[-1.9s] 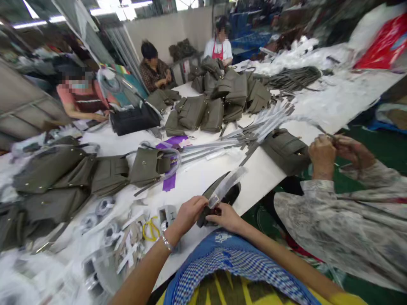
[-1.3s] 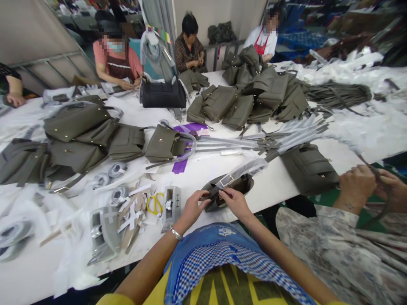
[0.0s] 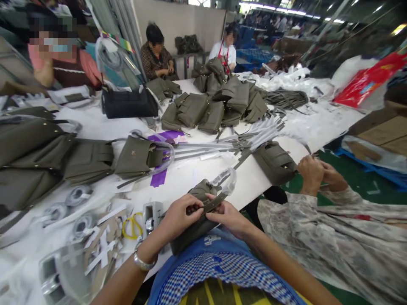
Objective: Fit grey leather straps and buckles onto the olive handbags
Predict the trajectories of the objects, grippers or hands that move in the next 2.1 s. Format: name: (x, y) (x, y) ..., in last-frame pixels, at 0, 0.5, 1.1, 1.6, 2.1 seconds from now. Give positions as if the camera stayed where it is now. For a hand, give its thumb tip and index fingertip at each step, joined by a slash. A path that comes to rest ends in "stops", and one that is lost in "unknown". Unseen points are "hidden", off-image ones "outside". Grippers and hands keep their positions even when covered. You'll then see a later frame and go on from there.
olive handbag with wrapped handle: (197, 216) (202, 212) (205, 214) (204, 212) (218, 198)
left hand: (202, 210)/(204, 208) (209, 213)/(211, 211) (210, 212)/(211, 212) (208, 212)/(211, 208) (224, 186)/(227, 185)
right hand: (207, 215)/(204, 195) (211, 217)/(205, 209) (215, 216)/(210, 213) (214, 214)/(208, 210) (210, 204)/(207, 203)

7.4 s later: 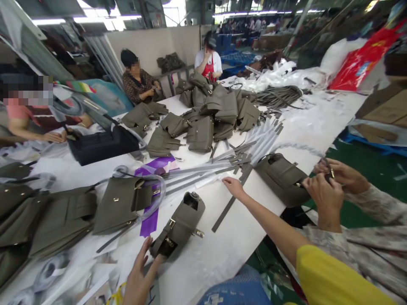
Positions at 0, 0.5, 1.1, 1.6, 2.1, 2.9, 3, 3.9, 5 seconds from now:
olive handbag with gold buckles: (180, 227) (180, 227) (180, 227) (180, 227) (180, 227) (180, 227) (180, 227) (182, 229) (186, 254)
grey leather strap in plastic wrap: hidden (191, 179) (155, 188) (138, 228) (98, 280) (131, 265) (127, 278) (153, 296) outside
right hand: (224, 182)/(221, 181) (212, 174)/(214, 174) (219, 202)/(216, 201) (213, 224)/(210, 226) (225, 248)/(219, 239) (220, 248)/(213, 236) (217, 247)/(211, 236) (198, 213)/(193, 202) (209, 253)/(208, 243)

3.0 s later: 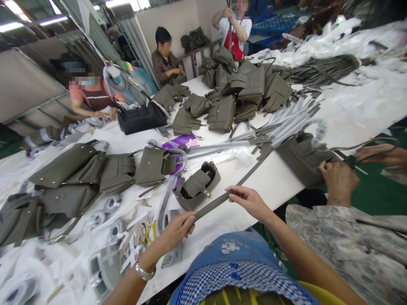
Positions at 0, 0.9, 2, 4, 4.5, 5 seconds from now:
olive handbag with gold buckles: (198, 186) (201, 189) (203, 207) hidden hidden (213, 197)
grey leather strap in plastic wrap: (164, 203) (181, 218) (179, 240) hidden hidden hidden
left hand: (195, 217)/(200, 216) (200, 178)/(197, 190) (222, 198)/(216, 205) unknown
right hand: (230, 196)/(225, 190) (215, 178)/(211, 169) (222, 206)/(222, 199) (317, 160)/(308, 154) (270, 173)/(265, 167) (227, 207)/(225, 199)

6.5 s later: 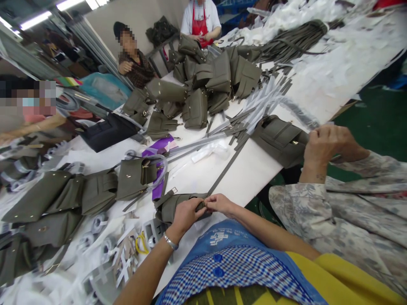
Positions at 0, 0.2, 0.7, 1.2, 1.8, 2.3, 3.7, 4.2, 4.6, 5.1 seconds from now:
left hand: (206, 209)/(204, 203) (204, 208)/(202, 202) (203, 210)/(201, 203) (202, 210)/(200, 202) (200, 207)/(190, 197) (201, 207)/(196, 205) (201, 209)/(198, 204) (202, 208)/(200, 204) (163, 208)/(166, 206) (173, 227)/(178, 229)
right hand: (204, 206)/(204, 207) (216, 203)/(214, 204) (205, 204)/(204, 204) (212, 202)/(212, 202) (204, 208)/(202, 208) (203, 206)/(202, 206) (204, 208)/(203, 207) (204, 208)/(204, 206) (202, 201)/(200, 199) (190, 221)/(182, 216)

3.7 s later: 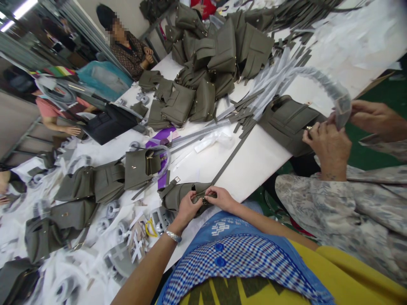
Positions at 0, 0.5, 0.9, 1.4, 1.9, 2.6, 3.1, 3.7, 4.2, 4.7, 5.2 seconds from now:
olive handbag with gold buckles: (186, 197) (187, 196) (188, 196) (185, 200) (185, 200) (185, 200) (185, 200) (185, 200) (185, 200) (185, 200) (177, 201)
grey leather strap in plastic wrap: hidden hidden (176, 220) (176, 219) (151, 211) (164, 266) (151, 259) (174, 209) (192, 209) (211, 210) (233, 215)
olive handbag with wrapped handle: (289, 124) (289, 124) (289, 124) (289, 124) (289, 124) (289, 124) (289, 124) (169, 163) (98, 186) (87, 158) (87, 158)
left hand: (204, 198)/(201, 194) (205, 198)/(203, 194) (166, 198)/(169, 196) (177, 214)/(182, 217) (141, 209)/(150, 200) (122, 229)/(153, 216) (32, 225)/(61, 214) (141, 203)/(140, 201) outside unknown
right hand: (206, 197)/(206, 196) (207, 197)/(207, 195) (204, 191)/(202, 189) (193, 210)/(185, 205) (178, 218)/(189, 218) (117, 226)/(137, 222) (177, 238)/(180, 220) (168, 213)/(180, 218) unknown

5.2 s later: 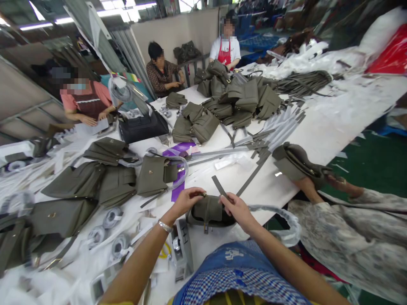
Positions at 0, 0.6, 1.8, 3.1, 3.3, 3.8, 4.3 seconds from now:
olive handbag with gold buckles: (210, 212) (225, 215) (226, 225) (231, 234) (229, 233) (229, 233) (228, 230)
grey leather strap in plastic wrap: (289, 225) (313, 220) (306, 222) (273, 218) (277, 226) (271, 228) (267, 229)
left hand: (204, 197)/(206, 192) (220, 217)/(224, 217) (221, 219)/(220, 209) (253, 243)/(254, 231) (256, 246)/(258, 234) (260, 250)/(260, 236) (254, 249)/(256, 236)
right hand: (221, 196)/(220, 202) (226, 210)/(225, 213) (239, 221)/(237, 232) (265, 243)/(257, 228) (265, 243)/(258, 239) (285, 228)/(280, 226) (289, 229)/(283, 226)

